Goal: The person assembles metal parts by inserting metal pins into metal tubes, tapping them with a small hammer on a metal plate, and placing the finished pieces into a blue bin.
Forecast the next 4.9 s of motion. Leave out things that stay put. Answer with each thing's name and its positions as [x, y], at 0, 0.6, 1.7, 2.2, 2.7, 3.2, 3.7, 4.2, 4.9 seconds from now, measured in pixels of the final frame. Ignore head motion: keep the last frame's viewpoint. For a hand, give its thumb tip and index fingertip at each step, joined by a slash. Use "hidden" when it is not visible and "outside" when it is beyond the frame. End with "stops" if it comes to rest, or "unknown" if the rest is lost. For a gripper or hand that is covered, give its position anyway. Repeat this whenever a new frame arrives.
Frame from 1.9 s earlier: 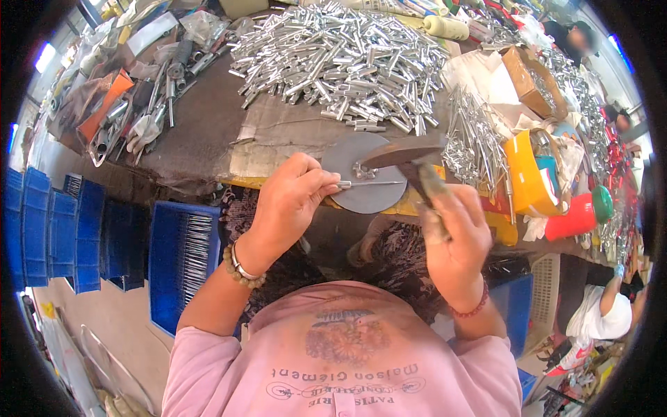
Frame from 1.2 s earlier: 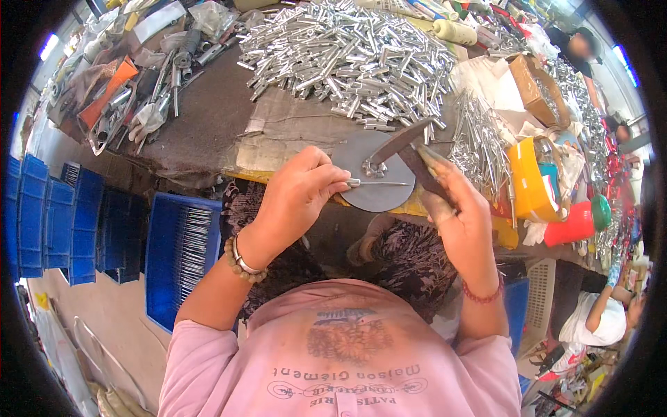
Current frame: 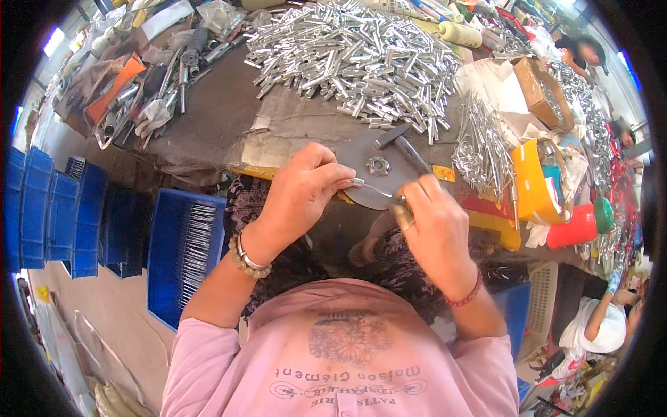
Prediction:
metal tube with pin attached: [363, 185] [351, 204] [195, 289] hidden hidden hidden hidden hidden hidden
short metal tube: hidden hidden hidden hidden hidden [284, 96] [307, 136] [357, 174] [352, 179]
thin metal pin: hidden hidden hidden hidden hidden hidden hidden [440, 147] [375, 183]
left hand: [347, 185]/[348, 175] [343, 204]/[331, 171] [190, 282]/[182, 282] [153, 230]/[155, 231] [305, 93]/[298, 86] [296, 100]/[291, 93] [304, 140]/[316, 120] [352, 183]/[353, 168] [346, 185]/[344, 173]
right hand: [401, 209]/[403, 198] [357, 251]/[346, 242] [351, 240]/[345, 236] [343, 250]/[332, 243] [353, 260]/[346, 245] [470, 166]/[467, 158] [457, 146]/[454, 139] [432, 156]/[432, 147] [390, 188]/[389, 186]

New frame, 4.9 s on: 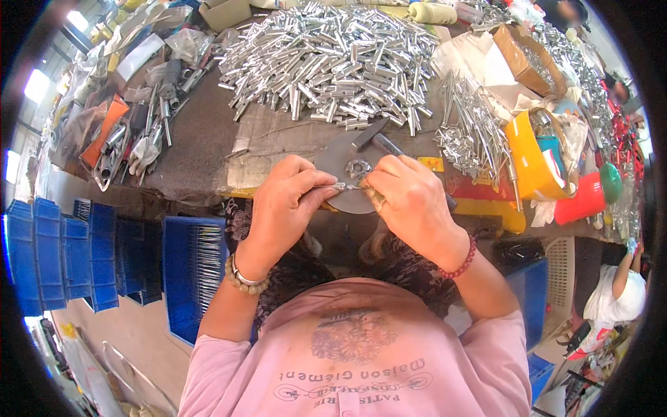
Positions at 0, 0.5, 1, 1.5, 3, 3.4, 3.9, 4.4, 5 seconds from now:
small hammer: [394, 151] [394, 151] [394, 151] [394, 151] [394, 151] [403, 157] [393, 194] [401, 161] [403, 164]
thin metal pin: [359, 188] [358, 187] [366, 189] [370, 189] hidden [369, 188] [368, 188] [368, 188] [351, 232]
left hand: [331, 194]/[327, 182] [331, 193]/[328, 182] [325, 194]/[324, 184] [327, 194]/[326, 183] [330, 193]/[329, 184] [333, 193]/[331, 184] [333, 191]/[330, 181] [330, 192]/[330, 181] [331, 211]/[316, 175]
right hand: [375, 190]/[374, 188] [371, 189]/[372, 188] [409, 168]/[407, 166] [455, 158]/[447, 151] [348, 186]/[330, 167] [416, 173]/[408, 146] [404, 212]/[388, 195] [404, 189]/[397, 170] [356, 256]/[350, 246]

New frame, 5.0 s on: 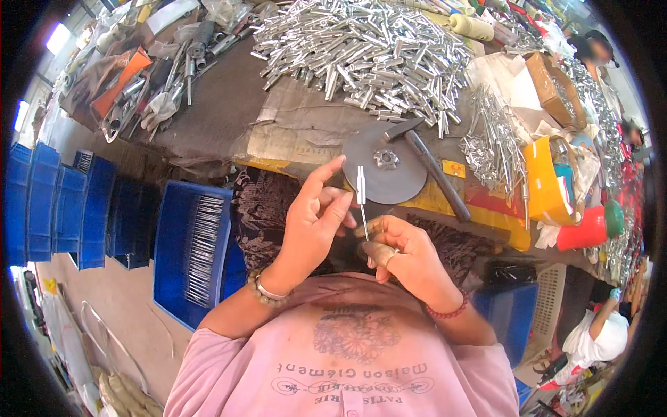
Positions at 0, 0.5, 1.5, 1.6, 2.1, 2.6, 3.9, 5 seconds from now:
short metal tube: [361, 185] [263, 183] [201, 276] hidden hidden hidden hidden hidden
thin metal pin: [365, 223] [282, 222] hidden hidden hidden hidden hidden hidden
short metal tube: hidden hidden hidden hidden hidden [313, 76] [354, 167] [352, 172]
left hand: [348, 198]/[337, 161] [267, 201]/[255, 178] [195, 270]/[191, 271] [187, 281]/[184, 285] [246, 116]/[235, 100] [320, 96]/[317, 71] [347, 173]/[344, 163] [344, 178]/[347, 166]
right hand: [366, 248]/[361, 237] [358, 250]/[350, 231] [354, 239]/[345, 235] [347, 243]/[337, 238] [344, 250]/[332, 240] [427, 235]/[422, 219] [400, 195]/[395, 181] [402, 187]/[403, 179]

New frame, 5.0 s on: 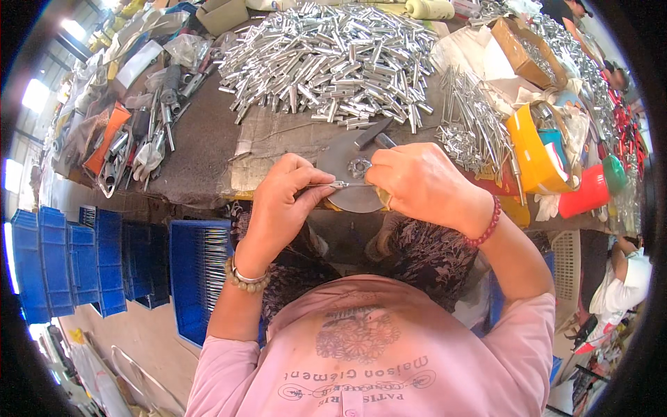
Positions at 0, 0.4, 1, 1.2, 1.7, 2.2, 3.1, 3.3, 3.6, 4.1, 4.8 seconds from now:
small hammer: [388, 144] [388, 144] [388, 144] [388, 144] [388, 144] [388, 144] [388, 144] [388, 144] [388, 144] [388, 144] [391, 180]
right hand: [385, 190]/[384, 182] [386, 189]/[386, 186] [442, 137]/[441, 134] [438, 139]/[436, 134] [352, 173]/[338, 152] [341, 186]/[322, 166] [356, 168]/[333, 143] [353, 173]/[329, 147] [351, 177]/[328, 153] [344, 190]/[325, 174] [404, 204]/[388, 179]

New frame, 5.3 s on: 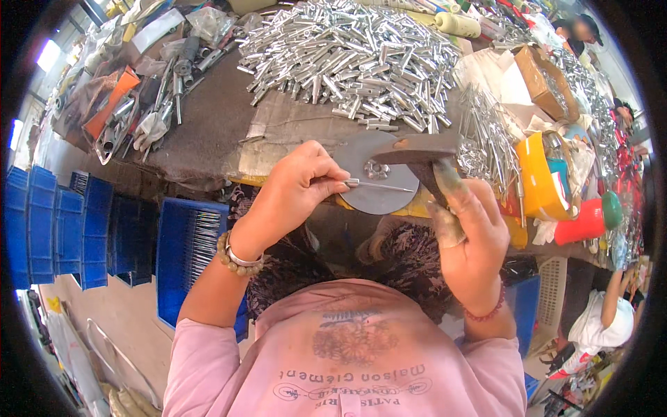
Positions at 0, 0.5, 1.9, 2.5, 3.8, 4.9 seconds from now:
small hammer: [429, 179] [415, 174] [422, 147] [417, 153] [440, 148] [420, 162]
short metal tube: [350, 182] [352, 182] [366, 140] [364, 144] [363, 148] [349, 185]
thin metal pin: [385, 187] [386, 184] [390, 138] [387, 145] [395, 150] [370, 215]
left hand: [341, 187]/[343, 177] [342, 187]/[346, 177] [359, 146]/[356, 142] [354, 147]/[353, 139] [355, 153]/[355, 144] [341, 191]/[348, 172]
right hand: [434, 205]/[432, 177] [419, 194]/[415, 157] [428, 176]/[422, 143] [429, 182]/[419, 146] [445, 177]/[439, 145] [387, 238]/[387, 225]

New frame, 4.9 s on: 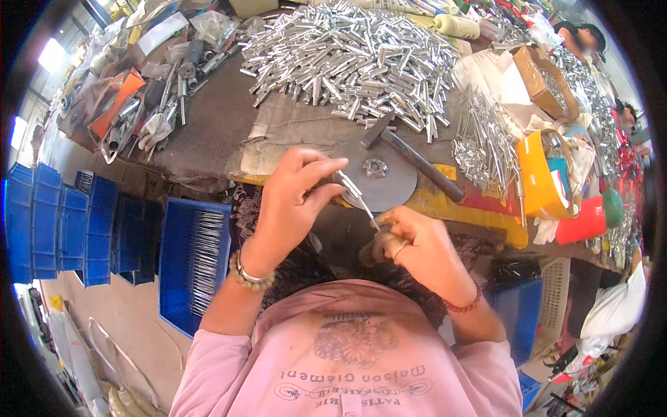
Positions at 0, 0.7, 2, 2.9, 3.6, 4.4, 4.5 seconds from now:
short metal tube: [348, 185] [311, 191] [208, 291] hidden hidden hidden hidden
thin metal pin: [369, 214] [321, 238] hidden hidden hidden hidden hidden
thin metal pin: hidden hidden hidden hidden hidden [390, 176] [373, 184]
left hand: [340, 191]/[347, 172] [315, 213]/[296, 181] [197, 296]/[196, 292] [265, 101]/[256, 90] [331, 181]/[337, 159] [341, 184]/[343, 172] [340, 185]/[343, 173]
right hand: [385, 237]/[386, 224] [347, 259]/[340, 231] [345, 246]/[337, 239] [349, 266]/[341, 250] [473, 126]/[467, 120] [408, 186]/[403, 179] [396, 194]/[392, 190]

